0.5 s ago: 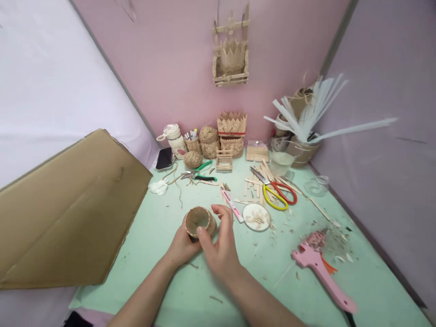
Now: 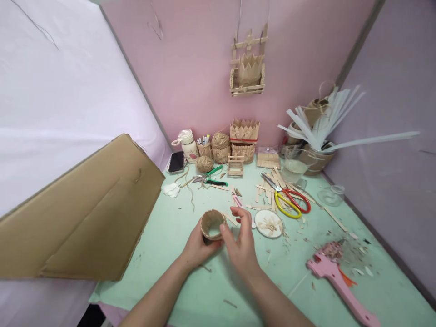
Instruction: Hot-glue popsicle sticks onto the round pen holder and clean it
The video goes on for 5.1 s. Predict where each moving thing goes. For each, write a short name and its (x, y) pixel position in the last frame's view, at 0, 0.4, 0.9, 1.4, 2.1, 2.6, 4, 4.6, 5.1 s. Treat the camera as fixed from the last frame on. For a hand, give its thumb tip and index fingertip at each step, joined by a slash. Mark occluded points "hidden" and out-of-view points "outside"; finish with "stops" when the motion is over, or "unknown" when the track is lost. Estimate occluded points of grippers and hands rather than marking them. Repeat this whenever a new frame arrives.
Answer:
round popsicle-stick pen holder: (213, 226) (211, 219) (200, 204) (203, 199) (208, 193) (209, 191) (204, 198) stops
left hand: (223, 239)/(219, 218) (218, 237)/(210, 215) (206, 225)/(199, 202) unknown
right hand: (225, 224)/(232, 209) (230, 217)/(235, 207) (230, 214)/(233, 208) (225, 216)/(227, 212) (260, 230)/(261, 228) (266, 235)/(266, 235) (249, 219)/(246, 218) (249, 215)/(246, 212) (275, 221)/(273, 212)

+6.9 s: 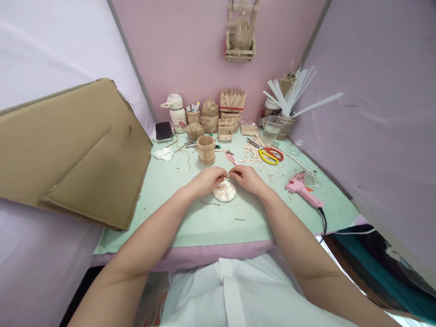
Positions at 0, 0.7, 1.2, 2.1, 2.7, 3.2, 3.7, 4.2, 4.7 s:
left hand: (222, 178)/(227, 179) (222, 183)/(226, 184) (219, 181)/(224, 183) (219, 182)/(221, 183) (219, 178)/(221, 180) (221, 179)/(223, 180) (222, 173)/(221, 176) (216, 170)/(216, 172) (217, 168)/(216, 169)
right hand: (231, 173)/(228, 176) (229, 177)/(225, 178) (229, 177)/(225, 178) (227, 181)/(225, 182) (226, 183)/(224, 185) (226, 179)/(225, 180) (232, 168)/(226, 168) (224, 185)/(221, 188) (224, 171)/(222, 173)

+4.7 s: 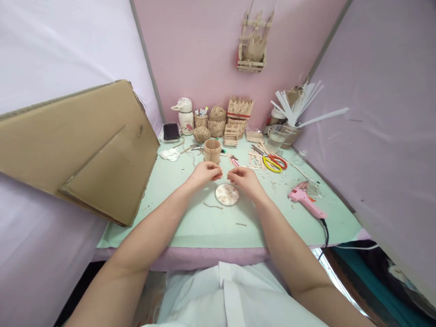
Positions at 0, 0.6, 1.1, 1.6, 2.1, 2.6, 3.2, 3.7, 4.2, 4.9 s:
pink hot glue gun: (304, 200) (304, 200) (304, 200) (304, 200) (304, 200) (304, 200) (310, 196) (271, 183) (261, 188) (260, 187)
left hand: (223, 171)/(222, 172) (229, 170)/(227, 172) (231, 172)/(228, 174) (231, 172)/(228, 173) (226, 167)/(224, 169) (223, 165)/(221, 166) (212, 160)/(210, 159) (223, 170)/(220, 170) (225, 173)/(223, 173) (225, 174)/(223, 173)
right hand: (229, 175)/(228, 176) (229, 171)/(229, 172) (229, 172)/(229, 173) (231, 170)/(230, 172) (242, 182)/(242, 184) (288, 180)/(288, 180) (296, 197)/(303, 199) (264, 187)/(254, 186) (260, 191)/(247, 195) (259, 191)/(248, 195)

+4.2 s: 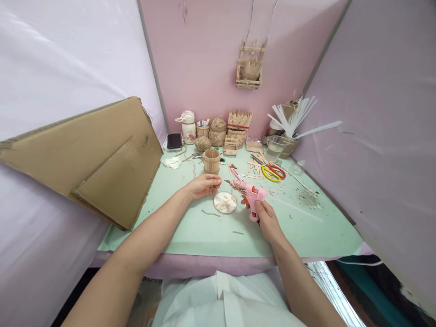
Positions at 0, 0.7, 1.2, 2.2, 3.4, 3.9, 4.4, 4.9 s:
pink hot glue gun: (252, 195) (251, 195) (251, 195) (251, 195) (295, 199) (299, 205) stops
right hand: (255, 199)/(244, 203) (255, 199)/(245, 204) (255, 199)/(245, 204) (255, 199)/(244, 205) (289, 194)/(289, 190) (242, 191)/(239, 192) (227, 176)/(228, 176) (224, 178)/(224, 177)

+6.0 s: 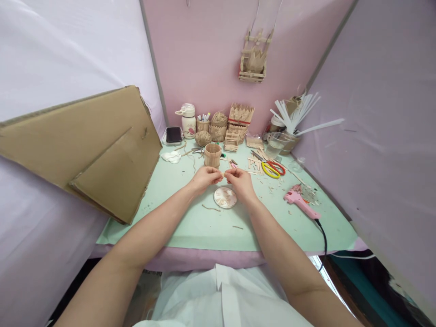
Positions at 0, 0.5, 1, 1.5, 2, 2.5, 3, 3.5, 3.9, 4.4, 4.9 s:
left hand: (224, 175)/(223, 176) (224, 175)/(222, 175) (225, 174)/(223, 177) (225, 175)/(222, 177) (223, 176)/(222, 177) (223, 177)/(222, 178) (224, 177)/(222, 178) (225, 175)/(224, 176) (218, 174)/(214, 176) (217, 169)/(205, 150) (216, 164)/(209, 156)

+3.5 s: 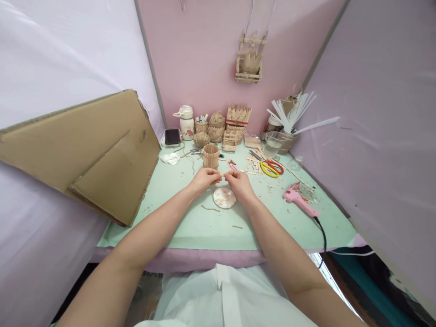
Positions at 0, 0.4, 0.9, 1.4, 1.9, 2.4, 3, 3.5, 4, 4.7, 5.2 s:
small wooden piece: (222, 175) (226, 173) (226, 172) (226, 172) (226, 172) (227, 173) (226, 173) (226, 172) (227, 172) (243, 168) (243, 190)
left hand: (224, 175)/(222, 177) (217, 174)/(213, 176) (216, 169)/(203, 151) (215, 165)/(208, 157) (216, 169)/(201, 151) (205, 174)/(197, 152) (211, 168)/(202, 148) (212, 173)/(202, 151) (216, 170)/(210, 155) stops
right hand: (225, 174)/(225, 178) (226, 171)/(228, 176) (226, 170)/(227, 176) (226, 171)/(227, 176) (227, 170)/(227, 176) (226, 171)/(228, 176) (226, 171)/(227, 176) (226, 171)/(227, 176) (228, 171)/(229, 176) (243, 168)/(243, 172) (245, 188)/(246, 192)

